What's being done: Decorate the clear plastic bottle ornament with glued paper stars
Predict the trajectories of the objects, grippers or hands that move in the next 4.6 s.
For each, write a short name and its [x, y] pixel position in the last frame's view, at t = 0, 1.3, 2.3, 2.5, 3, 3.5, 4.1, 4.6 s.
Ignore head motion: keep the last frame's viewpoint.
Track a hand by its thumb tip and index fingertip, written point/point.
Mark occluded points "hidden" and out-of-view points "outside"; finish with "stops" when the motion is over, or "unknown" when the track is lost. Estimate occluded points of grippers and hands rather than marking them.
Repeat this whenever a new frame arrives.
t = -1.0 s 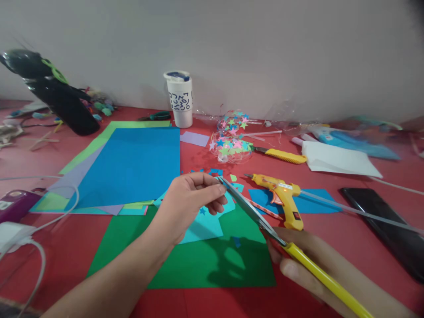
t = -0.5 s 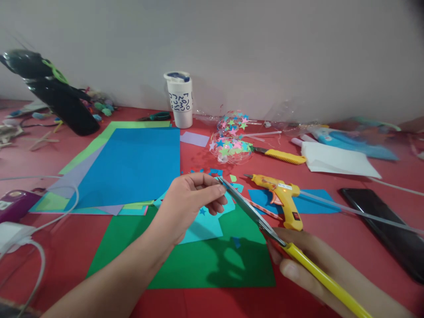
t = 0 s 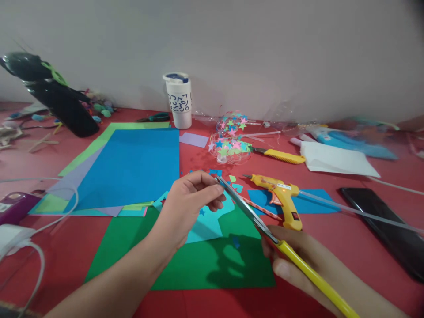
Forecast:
scissors with yellow and red handles: [269, 234] [270, 235] [274, 229] [292, 210] [302, 211] [299, 213] [247, 220] [243, 224]
small blue paper star: [219, 181] [222, 183] hidden hidden [268, 240] hidden hidden hidden
left hand: [226, 187]/[220, 191] [227, 188]/[225, 194] [231, 193]/[229, 200] [250, 219]/[248, 224] [271, 236]/[266, 243] [221, 188]/[218, 190] [193, 202]/[191, 205] [186, 226]/[183, 232]
right hand: [270, 263]/[277, 265] [272, 262]/[277, 269] [257, 242]/[274, 255] [261, 232]/[269, 242] [269, 236]/[271, 247] [274, 219]/[286, 228] [255, 222]/[258, 212] [251, 233]/[255, 221]

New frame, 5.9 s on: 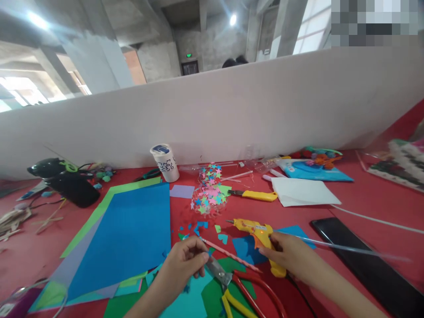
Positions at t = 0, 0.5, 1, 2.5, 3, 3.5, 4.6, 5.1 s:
yellow hot glue gun: [261, 235] [270, 215] [234, 216] [255, 195] [238, 210] [259, 209] [266, 243] [268, 244]
small blue paper star: hidden [231, 246] [219, 241] hidden [222, 231] [207, 230] [215, 229] [215, 227]
left hand: [211, 254]/[207, 258] [231, 246]/[228, 250] [219, 244]/[219, 250] [211, 229]/[210, 224] [225, 236]/[223, 236] [208, 232]/[207, 235] [216, 232]/[214, 234] [216, 229]/[214, 231]
right hand: [262, 243]/[269, 252] [255, 232]/[253, 234] [222, 240]/[220, 237] [236, 212]/[239, 212] [224, 227]/[227, 226] [248, 226]/[253, 235] [258, 249]/[257, 264] [257, 249]/[265, 271]

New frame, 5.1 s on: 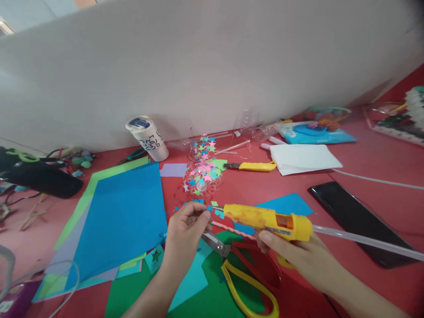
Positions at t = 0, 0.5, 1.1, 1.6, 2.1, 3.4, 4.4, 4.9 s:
yellow hot glue gun: [270, 224] [264, 229] [257, 235] [273, 225] [269, 228] stops
small blue paper star: [210, 209] [240, 237] [225, 225] [214, 216] [211, 211] stops
left hand: [211, 211]/[209, 213] [236, 238]/[238, 246] [231, 236]/[240, 236] [215, 217]/[215, 224] [209, 214]/[211, 217] stops

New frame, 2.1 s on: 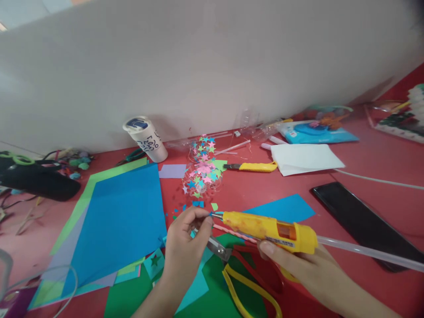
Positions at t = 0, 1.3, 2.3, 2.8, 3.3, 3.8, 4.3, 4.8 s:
yellow hot glue gun: [272, 232] [271, 233] [270, 233] [270, 233] [264, 211] [252, 211] [255, 217] [255, 217]
small blue paper star: [211, 215] [211, 213] [211, 213] [211, 213] [209, 213] [220, 221] [227, 222] [228, 191]
left hand: [209, 217]/[211, 221] [209, 219]/[211, 222] [207, 218]/[211, 220] [208, 217]/[212, 220] [209, 215]/[210, 219] [221, 222]/[222, 232] [227, 223]/[229, 231] [228, 218]/[215, 196]
right hand: [258, 238]/[261, 250] [256, 240]/[243, 239] [255, 241]/[248, 235] [252, 241]/[248, 241] [261, 225]/[258, 234] [252, 214]/[260, 223] [236, 221]/[233, 225] [233, 191]/[235, 195]

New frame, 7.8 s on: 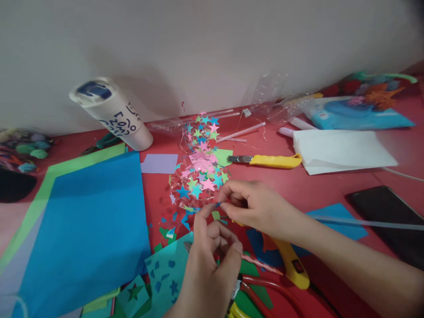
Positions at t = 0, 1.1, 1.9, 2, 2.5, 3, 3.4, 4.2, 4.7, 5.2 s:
left hand: [237, 241]/[214, 204] [233, 237]/[215, 207] [234, 238]/[216, 208] [235, 239]/[215, 209] [241, 240]/[213, 211] [241, 239]/[212, 210] [237, 239]/[213, 209] [233, 239]/[213, 208] [228, 249]/[211, 223] [150, 192]/[153, 185]
right hand: [226, 206]/[223, 207] [224, 208]/[222, 208] [222, 205]/[218, 208] [221, 206]/[218, 208] [219, 206]/[221, 209] [218, 206]/[222, 208] [218, 206]/[218, 210] [219, 205]/[216, 210] [225, 203]/[216, 200] [244, 192]/[238, 181]

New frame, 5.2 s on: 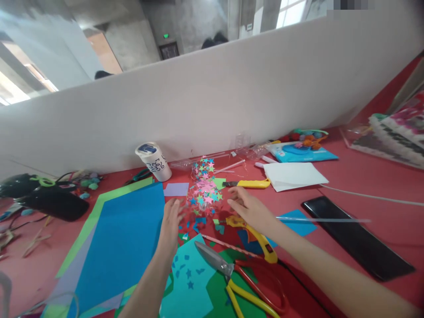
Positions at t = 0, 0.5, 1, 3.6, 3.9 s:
clear plastic bottle ornament covered in stars: [204, 196] [205, 201] [203, 193] [214, 210] [217, 207]
left hand: [178, 201]/[178, 199] [183, 204]/[187, 204] [187, 203]/[187, 202] [181, 220]/[188, 208] [176, 220]/[185, 205]
right hand: [230, 199]/[227, 194] [213, 190]/[212, 185] [211, 188]/[210, 183] [229, 208]/[218, 194] [229, 209]/[232, 206]

